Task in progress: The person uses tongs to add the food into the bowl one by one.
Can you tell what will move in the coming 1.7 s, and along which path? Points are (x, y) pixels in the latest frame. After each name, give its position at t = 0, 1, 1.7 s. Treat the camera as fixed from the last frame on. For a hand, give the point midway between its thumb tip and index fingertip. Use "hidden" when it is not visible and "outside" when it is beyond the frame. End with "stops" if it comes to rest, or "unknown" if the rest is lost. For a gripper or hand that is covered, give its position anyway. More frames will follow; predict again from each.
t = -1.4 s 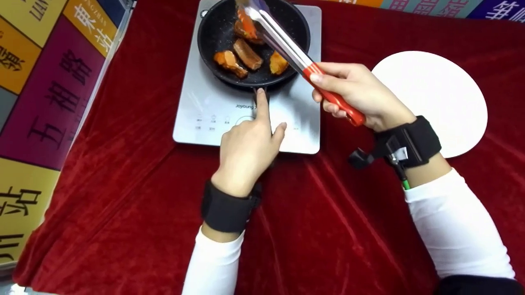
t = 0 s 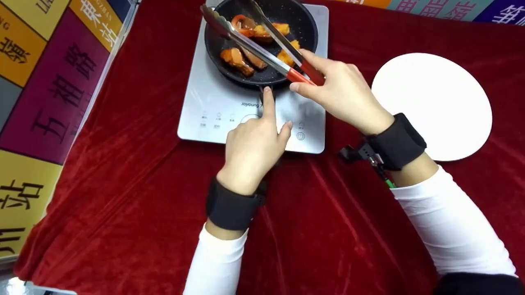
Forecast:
metal tongs with red handles: (275, 51) (330, 54) (373, 107)
right hand: (300, 64) (355, 78) (388, 123)

